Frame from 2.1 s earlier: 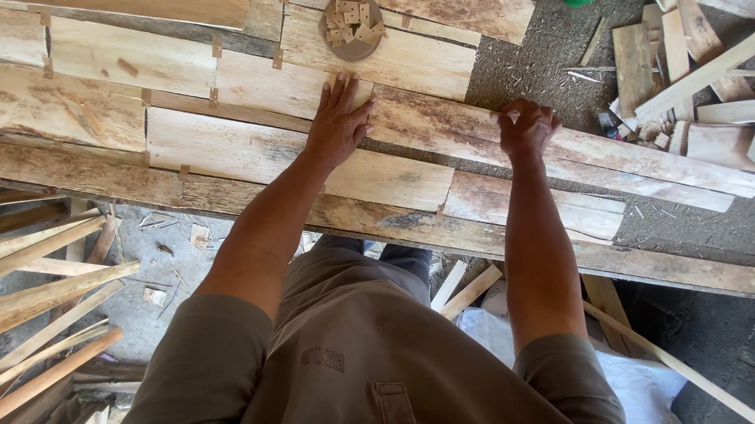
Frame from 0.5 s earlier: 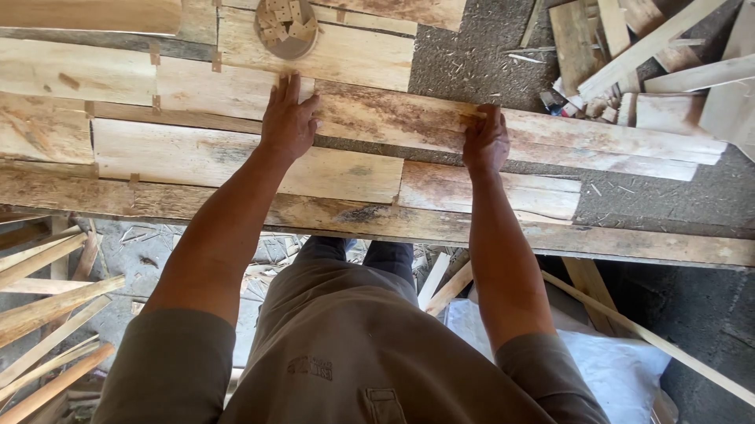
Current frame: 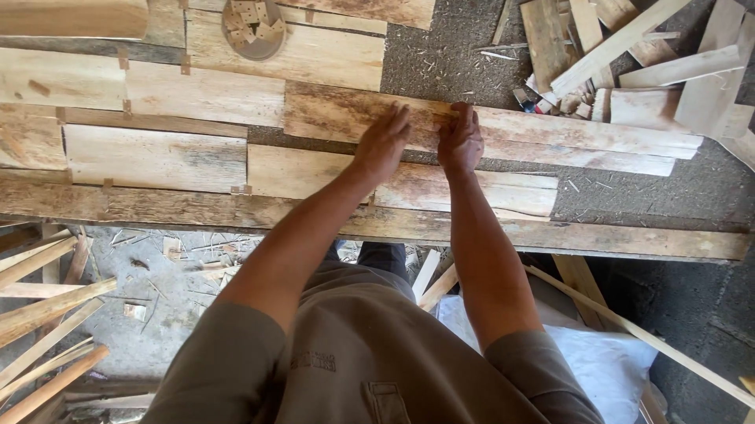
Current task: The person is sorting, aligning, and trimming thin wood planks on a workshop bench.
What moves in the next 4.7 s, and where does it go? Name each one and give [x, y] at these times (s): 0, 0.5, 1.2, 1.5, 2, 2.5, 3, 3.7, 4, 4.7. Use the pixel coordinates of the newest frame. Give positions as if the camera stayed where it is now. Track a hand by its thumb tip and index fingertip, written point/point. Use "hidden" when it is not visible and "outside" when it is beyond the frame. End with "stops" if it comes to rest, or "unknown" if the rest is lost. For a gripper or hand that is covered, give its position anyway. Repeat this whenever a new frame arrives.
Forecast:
red utility knife: [528, 105] [528, 105] [513, 94] [500, 62] [471, 132] [445, 130] [440, 127] [437, 137] [437, 144] [436, 153]
left hand: [404, 135]/[412, 123] [406, 142]/[426, 120] [412, 142]/[427, 121] [413, 141]/[424, 119] [417, 136]/[421, 118] [405, 152]/[431, 120] [416, 140]/[432, 118] [411, 141]/[434, 114] [413, 138]/[435, 114] [410, 144]/[433, 115]
right hand: [442, 125]/[455, 107] [461, 118]/[458, 115] [512, 97]/[525, 91] [504, 54]/[505, 59] [474, 119]/[481, 109] [448, 135]/[451, 125] [449, 140]/[446, 122] [446, 156]/[442, 136] [442, 159]/[440, 142] [441, 169]/[440, 149]

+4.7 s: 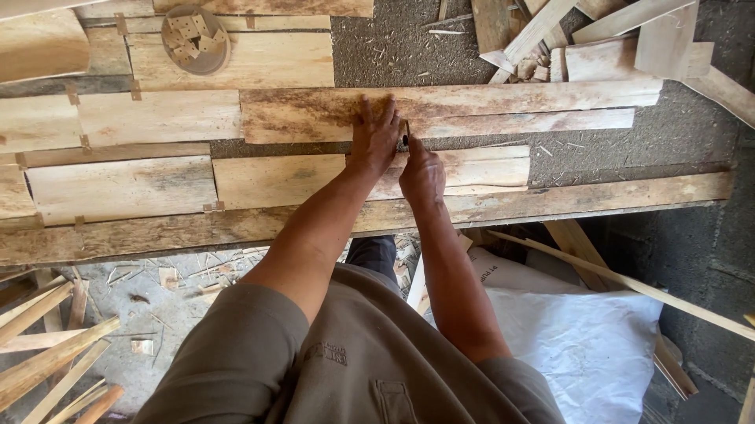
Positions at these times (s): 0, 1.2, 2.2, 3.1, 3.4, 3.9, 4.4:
red utility knife: [407, 144] [413, 147] [405, 112] [404, 134] [404, 144] [408, 155] [479, 165]
left hand: [381, 140]/[399, 107] [385, 134]/[395, 109] [392, 130]/[397, 101] [387, 132]/[394, 106] [391, 134]/[393, 109] [394, 124]/[390, 124] [394, 127]/[395, 113]
right hand: [415, 158]/[410, 139] [415, 150]/[413, 141] [411, 124]/[411, 109] [414, 146]/[407, 132] [412, 153]/[407, 140] [416, 165]/[411, 151] [479, 164]/[477, 165]

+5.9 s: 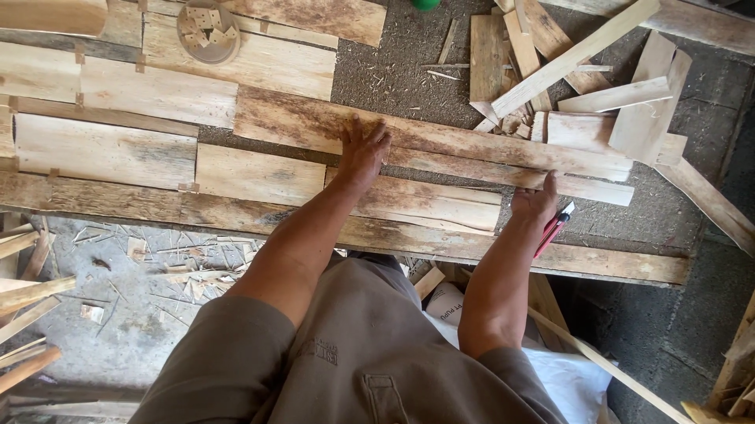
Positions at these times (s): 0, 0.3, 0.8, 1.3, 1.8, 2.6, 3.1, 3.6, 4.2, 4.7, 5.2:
brown mottled wood plank: [313, 122] [313, 122] [313, 122] [313, 122] [313, 122] [313, 122] [313, 122] [313, 122] [313, 122] [327, 128] [333, 127]
long split wood strip: [514, 159] [522, 160] [568, 167] [565, 167] [537, 185] [631, 140] [627, 107] [619, 100] stops
red utility knife: [553, 231] [554, 230] [541, 245] [545, 242] [549, 236] [553, 229] stops
left hand: [374, 150]/[393, 131] [377, 150]/[395, 132] [384, 152]/[394, 136] [380, 151]/[394, 135] [382, 153]/[395, 133] [376, 149]/[393, 131] [371, 146]/[393, 122] [373, 142]/[393, 119] [369, 151]/[380, 123] [352, 147]/[356, 119] [270, 129]/[269, 113]
right hand: [557, 171]/[549, 167] [559, 166]/[552, 158] [567, 165]/[571, 161] [581, 162]/[585, 162] [577, 207]/[569, 193] [673, 173]/[663, 157] [698, 128]/[680, 119] [680, 156]/[666, 160] [422, 148]/[423, 138] [385, 155]/[384, 145] [393, 156]/[391, 139]

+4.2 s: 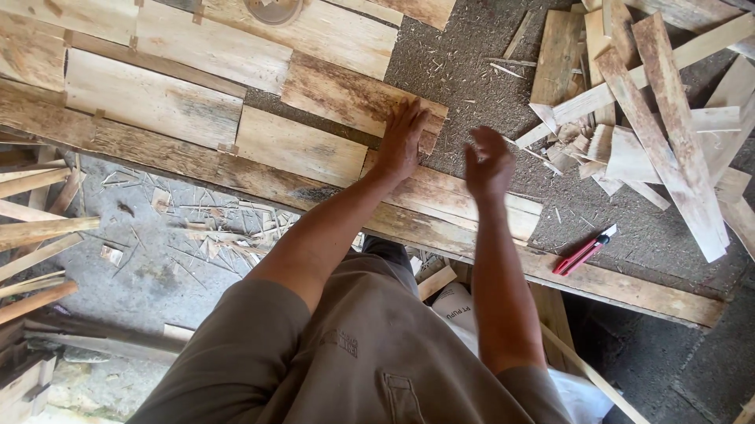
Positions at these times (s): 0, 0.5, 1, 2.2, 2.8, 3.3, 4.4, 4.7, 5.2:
brown mottled wood plank: [362, 102] [364, 106] [368, 105] [366, 108] [367, 106] [346, 100] stops
red utility knife: [585, 251] [585, 251] [585, 251] [598, 244] [610, 253] [559, 214] [303, 111] stops
left hand: [408, 137]/[426, 109] [393, 130]/[403, 101] [311, 98]/[313, 80] [309, 91]/[313, 89] [309, 103]/[305, 74] [310, 106]/[302, 79] [315, 97]/[306, 84] [312, 104]/[305, 86] [310, 104]/[306, 85]
right hand: [466, 143]/[470, 132] [425, 144]/[427, 133] [433, 146]/[434, 128] [586, 254]/[614, 263] [586, 268]/[598, 277] [521, 219]/[543, 207] [335, 113]/[319, 107] stops

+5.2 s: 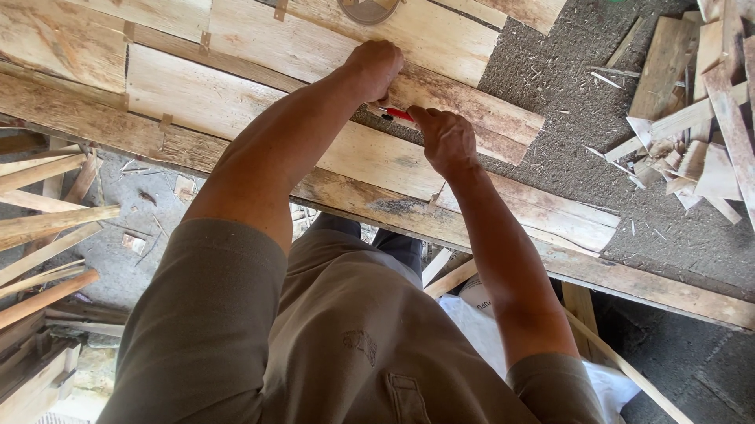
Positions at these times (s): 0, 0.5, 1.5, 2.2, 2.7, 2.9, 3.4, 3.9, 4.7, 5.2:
red utility knife: [401, 114] [399, 114] [398, 113] [407, 121] [435, 131] [443, 134] [463, 145] [480, 154] [513, 168] [555, 186]
left hand: [383, 99]/[380, 77] [384, 105]/[378, 79] [377, 101]/[377, 80] [373, 100]/[377, 82] [375, 105]/[378, 82] [373, 99]/[376, 84] [369, 102]/[373, 86] [368, 101]/[372, 90] [365, 102]/[374, 86] [367, 100]/[376, 84]
right hand: [427, 117]/[411, 111] [423, 119]/[410, 112] [435, 125]/[416, 113] [437, 127]/[418, 116] [461, 137]/[446, 130] [471, 142]/[454, 135] [493, 150]/[468, 139] [504, 156]/[487, 153] [539, 173]/[518, 166] [575, 191]/[557, 183]

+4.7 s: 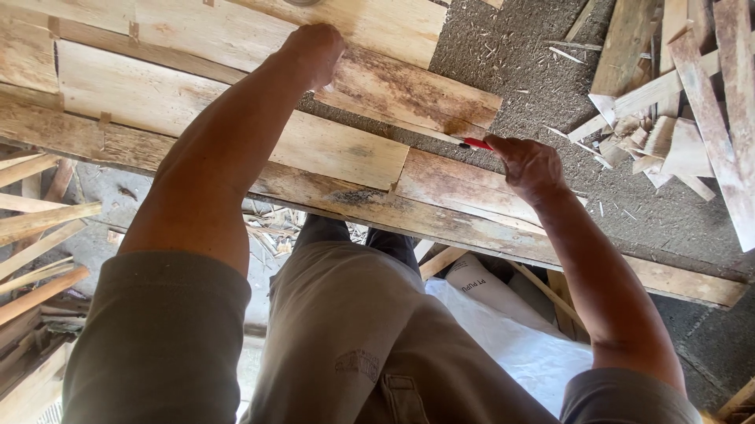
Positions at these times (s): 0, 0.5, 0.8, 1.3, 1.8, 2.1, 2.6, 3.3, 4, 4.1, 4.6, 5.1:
brown mottled wood plank: [409, 95] [409, 95] [409, 95] [409, 95] [409, 95] [393, 91] [395, 96] [384, 100] [369, 91] stops
red utility knife: [477, 144] [523, 161] [563, 161] [572, 155] stops
thin wood sliver: hidden hidden hidden hidden [386, 115] [399, 117] [579, 221] hidden hidden hidden hidden hidden
left hand: [318, 79]/[326, 62] [320, 77]/[328, 59] [318, 78]/[322, 64] [321, 81]/[322, 65] [322, 87]/[323, 64] [322, 78]/[324, 62] [318, 80]/[318, 61] [315, 58]/[311, 67] [315, 83]/[313, 81] [320, 84]/[316, 81] [325, 69]/[328, 64] [341, 93]/[336, 64]
right hand: [506, 147]/[484, 141] [545, 165]/[527, 157] [565, 164]/[566, 166] [420, 113]/[418, 122] [404, 111]/[400, 105] [409, 108]/[412, 115] [566, 222]/[576, 216] [598, 273]/[620, 294] [388, 100]/[409, 56] [388, 98]/[409, 57] [381, 103]/[401, 59] [378, 107]/[399, 64]

